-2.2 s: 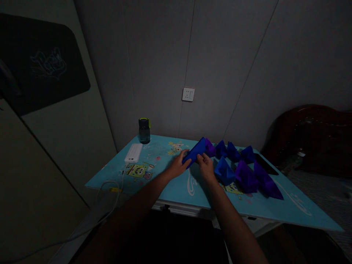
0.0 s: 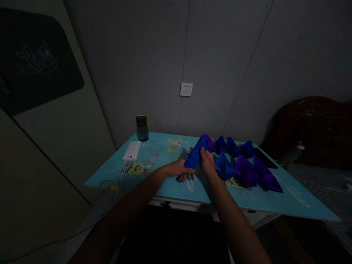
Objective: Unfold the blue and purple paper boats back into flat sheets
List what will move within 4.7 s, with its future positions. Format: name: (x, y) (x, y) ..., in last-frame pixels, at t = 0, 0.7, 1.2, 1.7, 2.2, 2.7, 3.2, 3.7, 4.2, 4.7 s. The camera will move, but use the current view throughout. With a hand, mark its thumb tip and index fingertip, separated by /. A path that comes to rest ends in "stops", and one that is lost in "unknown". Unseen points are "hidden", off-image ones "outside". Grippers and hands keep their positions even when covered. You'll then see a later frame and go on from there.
dark blue paper boat: (196, 153) (191, 145) (191, 153) (189, 154) (184, 150) (180, 147) (193, 151) (209, 162) stops
left hand: (196, 173)/(194, 175) (193, 163)/(193, 161) (190, 157)/(190, 158) (185, 156)/(188, 156) (181, 150)/(182, 149) (175, 147)/(178, 148) unknown
right hand: (201, 148)/(194, 150) (198, 148)/(197, 143) (193, 152)/(191, 149) (193, 155)/(190, 151) (189, 155)/(191, 147) (183, 162)/(183, 154) (192, 163)/(190, 159) (208, 178)/(204, 174) (211, 182)/(209, 170) (240, 190)/(239, 177)

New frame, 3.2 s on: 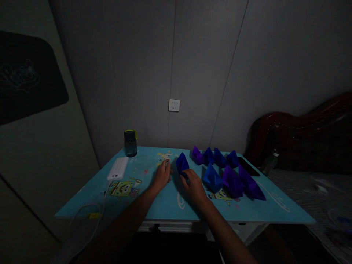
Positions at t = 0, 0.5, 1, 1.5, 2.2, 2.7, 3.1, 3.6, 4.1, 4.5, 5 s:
dark blue paper boat: (183, 164) (198, 175) (198, 173) (198, 175) (200, 175) (200, 175) (201, 176) (198, 175) (197, 175) (201, 175) (200, 174)
right hand: (182, 177)/(179, 173) (198, 192)/(194, 188) (202, 196)/(198, 183) (229, 202)/(226, 188) (265, 204)/(265, 193) (258, 204)/(254, 192) (242, 204)/(238, 193) (232, 208)/(226, 200) (211, 198)/(203, 188) (205, 190)/(201, 187) (205, 192)/(201, 184)

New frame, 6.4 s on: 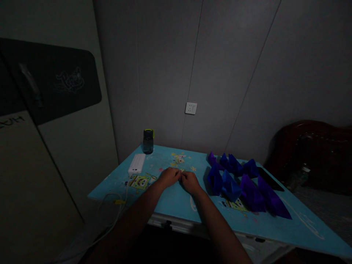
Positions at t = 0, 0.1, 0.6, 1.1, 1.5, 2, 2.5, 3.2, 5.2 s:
dark blue paper boat: (215, 180) (215, 180) (215, 180) (215, 180) (216, 181) (215, 180) (188, 164) (182, 162) (183, 169)
left hand: (180, 172)/(180, 178) (180, 172)/(180, 178) (180, 172)/(179, 178) (182, 174)/(179, 179) (182, 174)/(178, 179) (182, 174)/(178, 180) (180, 170)/(184, 163) (181, 163)/(181, 160) (176, 159)/(179, 162)
right hand: (183, 177)/(178, 180) (183, 177)/(178, 180) (183, 177)/(178, 180) (189, 173)/(188, 172) (198, 174)/(198, 173) (200, 174)/(198, 175) (180, 173)/(174, 167) (186, 173)/(180, 166) unknown

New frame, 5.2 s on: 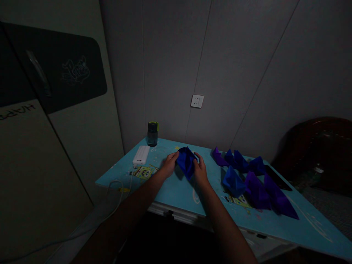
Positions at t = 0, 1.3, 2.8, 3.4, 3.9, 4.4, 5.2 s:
dark blue paper boat: (186, 162) (188, 161) (195, 157) (196, 156) (193, 158) stops
left hand: (180, 152)/(182, 156) (185, 163)/(184, 157) (192, 172)/(191, 167) (191, 170)/(190, 168) (191, 172)/(189, 168) (190, 172)/(192, 170) (192, 177)/(192, 171)

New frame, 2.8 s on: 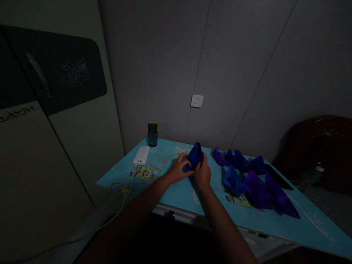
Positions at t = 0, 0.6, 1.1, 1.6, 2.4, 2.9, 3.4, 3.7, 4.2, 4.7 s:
left hand: (192, 172)/(191, 167) (191, 170)/(190, 168) (192, 172)/(190, 168) (190, 172)/(192, 170) (193, 178)/(193, 171) (191, 175)/(193, 169) (187, 166)/(188, 161) (188, 166)/(186, 161) (187, 164)/(187, 162) (187, 163)/(188, 164)

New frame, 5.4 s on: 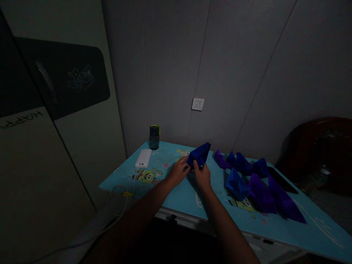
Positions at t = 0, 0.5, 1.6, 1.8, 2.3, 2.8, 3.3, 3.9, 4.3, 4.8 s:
dark blue paper boat: (199, 156) (198, 158) (201, 157) (200, 156) (198, 155) (201, 156) (190, 162) (186, 161) (185, 160) (186, 158)
left hand: (190, 168)/(191, 169) (188, 169)/(191, 170) (185, 159)/(185, 160) (184, 158)/(183, 159) (182, 158)/(182, 159) (188, 162)/(186, 163) (191, 165)/(185, 153) (183, 158)/(184, 155) (179, 156)/(180, 154) (181, 156)/(181, 157)
right hand: (195, 161)/(195, 161) (191, 163)/(209, 155) unknown

